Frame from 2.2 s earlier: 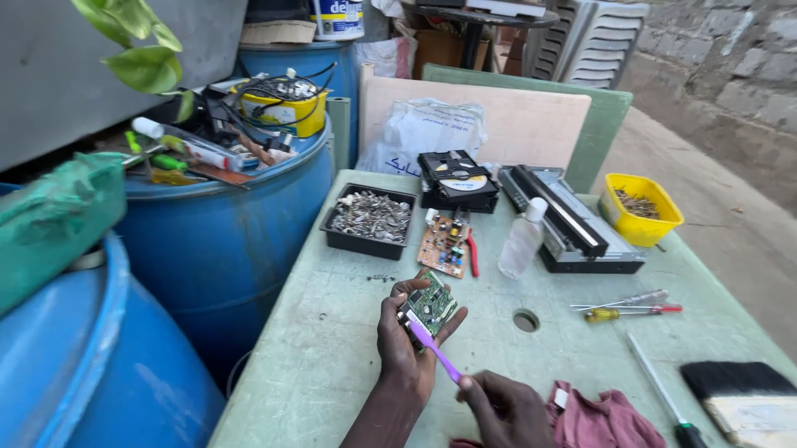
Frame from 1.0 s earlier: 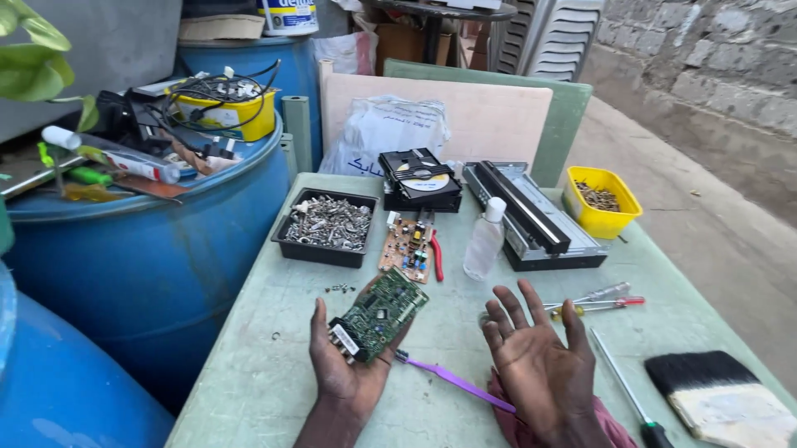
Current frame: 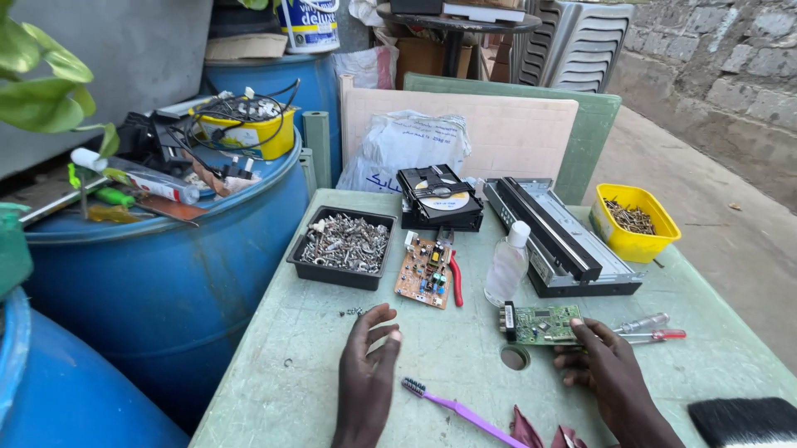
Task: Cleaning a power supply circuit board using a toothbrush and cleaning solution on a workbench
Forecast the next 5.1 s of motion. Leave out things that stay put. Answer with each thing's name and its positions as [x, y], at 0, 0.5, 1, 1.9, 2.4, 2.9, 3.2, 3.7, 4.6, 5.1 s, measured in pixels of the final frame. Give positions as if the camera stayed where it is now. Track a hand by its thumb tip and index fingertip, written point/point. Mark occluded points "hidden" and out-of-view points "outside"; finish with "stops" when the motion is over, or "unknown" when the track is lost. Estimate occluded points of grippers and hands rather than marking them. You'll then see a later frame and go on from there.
small green circuit board with connectors: [543, 325] [543, 331] [540, 336] stops
purple toothbrush: [466, 412] [466, 412] [466, 412] [466, 416] [501, 373] [497, 391] [488, 424] outside stops
green and brown power supply circuit board: [425, 269] [430, 264] [424, 271] [372, 345] [376, 350] [373, 360] [371, 359] [393, 372] [403, 384] [403, 391]
clear plastic bottle with white cap: [507, 266] [507, 266] [507, 266] [507, 266] [507, 266] [507, 266] [507, 266] [507, 266] [517, 364] [488, 359]
left hand: [393, 335]/[390, 306] [461, 302]/[407, 252] [442, 305]/[394, 254] [306, 368]/[383, 332] [323, 354]/[390, 331] [314, 362]/[385, 336] [316, 359]/[383, 335] [348, 360]/[398, 345] [361, 365]/[422, 365] [363, 372]/[425, 366]
right hand: [573, 319]/[565, 323] [557, 334]/[584, 332] [560, 338]/[583, 339] [490, 424]/[486, 425] [518, 399]/[519, 395] [508, 410]/[524, 418] [503, 433]/outside outside/[557, 436] [515, 364]/[509, 318] [482, 381]/[484, 321]

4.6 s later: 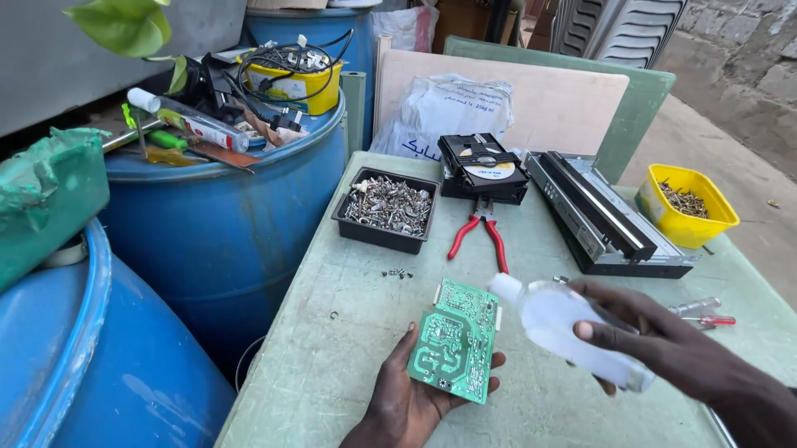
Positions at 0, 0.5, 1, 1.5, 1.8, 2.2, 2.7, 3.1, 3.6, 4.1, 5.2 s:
clear plastic bottle with white cap: [575, 330] [551, 321] [548, 316] [553, 318] [554, 318] [545, 305] [539, 300] [554, 302] [573, 310] [561, 370] [531, 363]
left hand: [414, 320]/[472, 325] [416, 326]/[475, 326] [415, 328]/[472, 326] [415, 327]/[474, 328] [416, 327]/[475, 326] [420, 329]/[478, 332] [420, 329]/[478, 332] [419, 328]/[478, 329] [417, 327]/[471, 328] [407, 326]/[453, 319] [406, 326]/[448, 316]
right hand: [579, 328]/[565, 286] [549, 340]/[546, 285] [539, 337]/[563, 333] [549, 341]/[546, 300] [547, 338]/[555, 323] [542, 326]/[541, 289] [538, 318]/[538, 268] [547, 317]/[547, 281] [566, 322]/[563, 287] [558, 391]/[550, 340] [525, 384]/[529, 337]

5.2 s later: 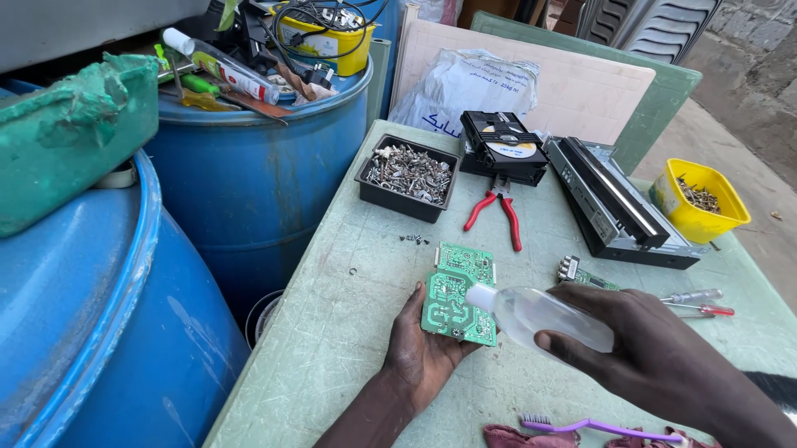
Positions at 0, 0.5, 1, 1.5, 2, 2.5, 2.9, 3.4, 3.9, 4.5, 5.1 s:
purple toothbrush: [598, 426] [598, 426] [598, 426] [598, 426] [598, 426] [598, 426] [598, 426] [598, 426] [587, 315] [524, 311] [537, 316]
green and brown power supply circuit board: [461, 292] [461, 293] [464, 295] [466, 297] [467, 299] [467, 301] [475, 311] [474, 305] [482, 286] [475, 280] [477, 277]
clear plastic bottle with white cap: [543, 321] [514, 320] [535, 294] [518, 289] [517, 293] [597, 190] [562, 192] stops
left hand: [421, 283]/[461, 279] [421, 284]/[467, 280] [423, 282]/[472, 285] [427, 282]/[469, 282] [429, 283]/[475, 283] [429, 282]/[483, 288] [437, 284]/[492, 300] [435, 278]/[489, 289] [446, 264]/[492, 271] [436, 262]/[471, 262] [434, 258]/[471, 261]
right hand: [537, 338]/[541, 300] [509, 341]/[510, 299] [528, 307]/[521, 289] [513, 306]/[520, 274] [511, 312]/[519, 271] [589, 202]/[607, 171] [551, 200]/[564, 182] [579, 272]/[592, 259] [594, 343]/[580, 321] [544, 336]/[529, 343] [549, 345]/[539, 323]

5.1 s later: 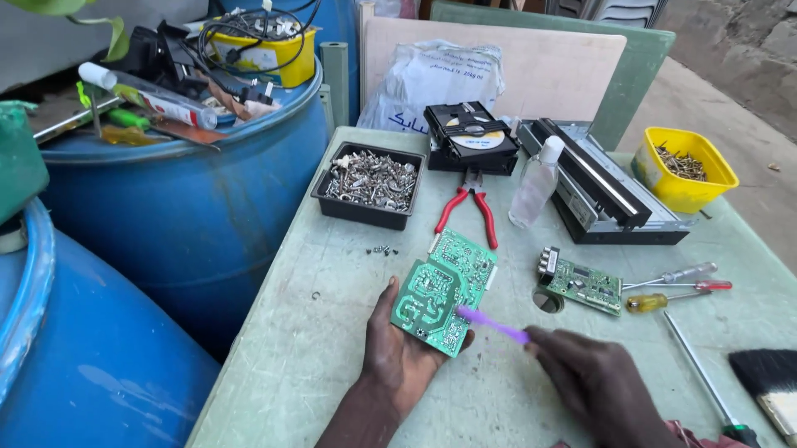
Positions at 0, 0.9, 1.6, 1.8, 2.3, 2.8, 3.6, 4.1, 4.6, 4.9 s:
purple toothbrush: [508, 331] [507, 297] [489, 302] [484, 304] [469, 347] [474, 346] [491, 323] [513, 321] [491, 376] [505, 359]
green and brown power supply circuit board: [446, 291] [456, 300] [459, 304] [460, 306] [461, 297] [461, 299] [463, 299] [452, 300] stops
left hand: [395, 278]/[440, 273] [410, 284]/[450, 283] [414, 286]/[450, 284] [414, 286]/[454, 286] [417, 281]/[468, 276] [420, 288]/[468, 276] [418, 287]/[467, 278] [409, 282]/[453, 274] stops
right hand: [531, 357]/[519, 333] [526, 323]/[519, 303] [510, 316]/[507, 311] [507, 320]/[502, 318] [505, 360]/[492, 357] [501, 355]/[515, 371] [516, 339]/[524, 348] [533, 336]/[551, 349] [520, 391]/[537, 404] [539, 369]/[548, 377]

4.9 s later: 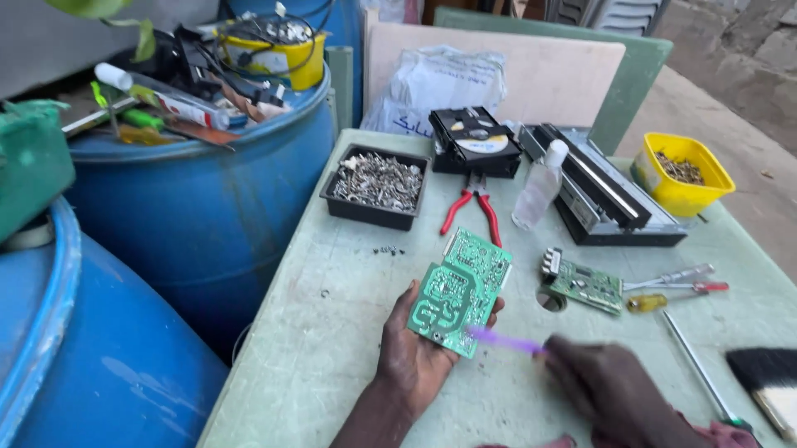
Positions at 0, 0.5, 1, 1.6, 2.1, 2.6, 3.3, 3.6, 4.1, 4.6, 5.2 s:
purple toothbrush: [519, 345] [536, 290] [505, 290] [501, 284] [522, 299] [538, 283] [518, 313] [492, 333] [472, 355] [455, 358] [461, 335]
green and brown power supply circuit board: [460, 291] [464, 290] [474, 289] [484, 295] [467, 287] [467, 291] [445, 269] [425, 277] [416, 279] [420, 277] [433, 292]
left hand: [418, 280]/[463, 268] [421, 277]/[469, 269] [432, 279]/[473, 273] [443, 284]/[486, 280] [426, 278]/[468, 272] [427, 280]/[468, 274] [403, 275]/[428, 257] [381, 270]/[423, 244] [372, 278]/[415, 245] [372, 275]/[421, 246] [383, 280]/[436, 251]
right hand: [545, 362]/[553, 370] [552, 312]/[555, 323] [520, 311]/[533, 328] [516, 306]/[516, 324] [540, 321]/[536, 303] [546, 302]/[557, 322] [529, 333]/[531, 365] [510, 362]/[516, 378] [492, 381]/[506, 392] [469, 380]/[490, 390] [480, 363]/[494, 372]

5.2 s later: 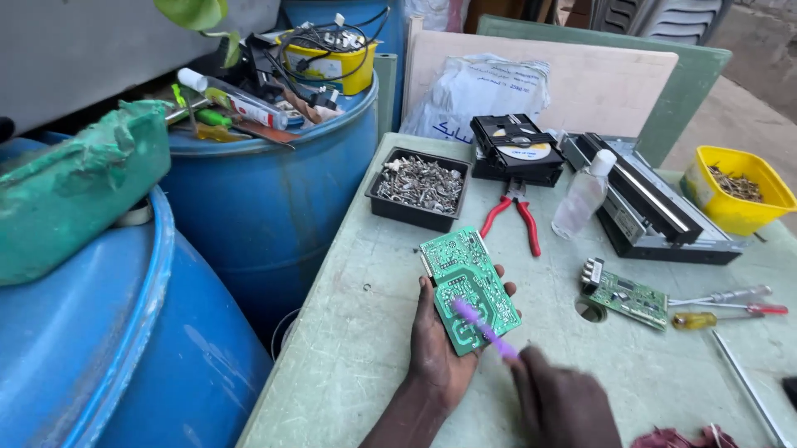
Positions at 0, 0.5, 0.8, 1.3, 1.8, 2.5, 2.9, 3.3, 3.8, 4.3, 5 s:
purple toothbrush: [492, 336] [502, 318] [495, 329] [503, 321] [519, 305] [536, 279] [536, 326] [530, 348] [518, 353] [543, 291] [489, 360]
green and brown power supply circuit board: [470, 290] [479, 295] [484, 297] [490, 304] [500, 313] [496, 315] [489, 308] [466, 295] [459, 287] [482, 291] [479, 303]
left hand: [423, 275]/[473, 251] [431, 275]/[485, 260] [432, 275]/[494, 264] [428, 274]/[494, 264] [458, 277]/[514, 279] [465, 288]/[523, 292] [451, 282]/[501, 276] [429, 277]/[483, 267] [419, 271]/[471, 253] [440, 274]/[485, 255] [424, 273]/[490, 268]
right hand: [510, 365]/[524, 375] [517, 341]/[536, 357] [511, 353]/[521, 361] [523, 341]/[527, 348] [538, 316]/[539, 335] [551, 309]/[552, 331] [552, 342]/[573, 366] [544, 361]/[558, 387] [532, 368]/[545, 390] [521, 327]/[523, 339] [506, 370]/[505, 341]

